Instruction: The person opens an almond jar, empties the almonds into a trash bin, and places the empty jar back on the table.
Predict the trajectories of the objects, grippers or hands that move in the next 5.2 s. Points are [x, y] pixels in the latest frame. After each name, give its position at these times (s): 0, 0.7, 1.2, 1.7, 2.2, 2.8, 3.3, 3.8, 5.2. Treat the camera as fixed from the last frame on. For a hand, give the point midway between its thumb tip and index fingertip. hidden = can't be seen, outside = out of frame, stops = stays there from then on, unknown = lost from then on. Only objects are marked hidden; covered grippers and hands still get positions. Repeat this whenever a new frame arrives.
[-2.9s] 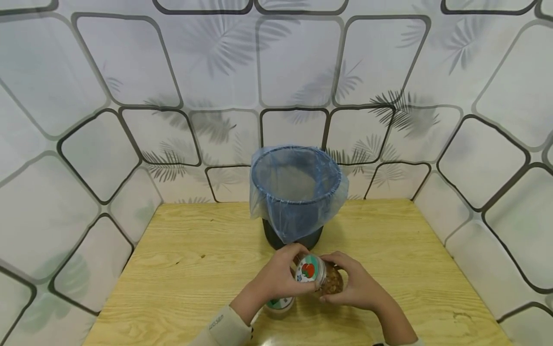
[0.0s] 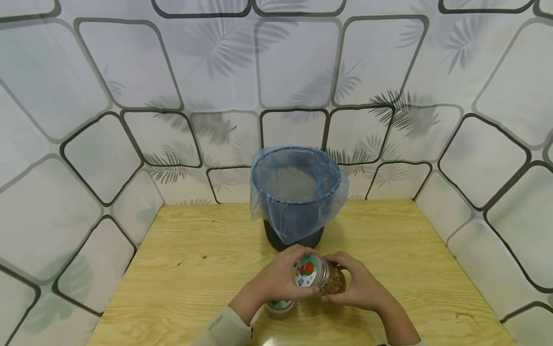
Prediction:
jar lid with red and teal label: [306, 271] [301, 271] [292, 269] [280, 264] [258, 257] [257, 266] stops
left hand: [319, 270] [313, 269] [302, 267] [288, 262] [266, 255] [262, 255] [255, 233] [248, 214] [257, 183]

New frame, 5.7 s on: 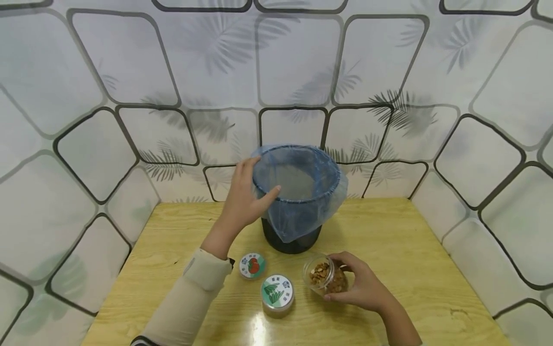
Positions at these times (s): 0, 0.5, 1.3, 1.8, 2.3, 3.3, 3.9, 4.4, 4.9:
clear plastic almond jar: [326, 275] [324, 275] [324, 274] [336, 261] [343, 246] [362, 214] [365, 193] [364, 181] [361, 170]
left hand: [271, 171] [292, 168] [301, 178] unknown
right hand: [324, 275] [323, 275] [323, 273] [336, 259] [342, 247] [362, 213] [365, 194] [363, 181] [359, 171]

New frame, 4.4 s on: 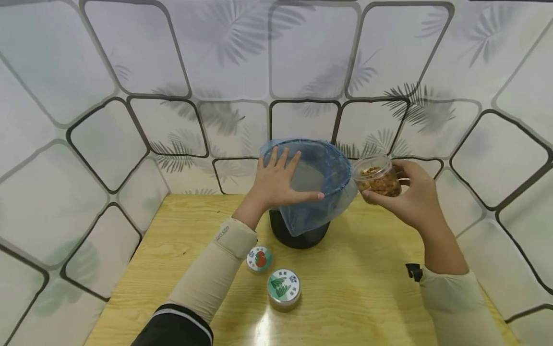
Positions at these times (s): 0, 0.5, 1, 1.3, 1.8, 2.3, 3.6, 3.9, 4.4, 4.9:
clear plastic almond jar: [378, 178] [374, 167] [371, 161] [369, 160] [366, 159] stops
right hand: [377, 178] [372, 168] [369, 164] [368, 164] [367, 160] stops

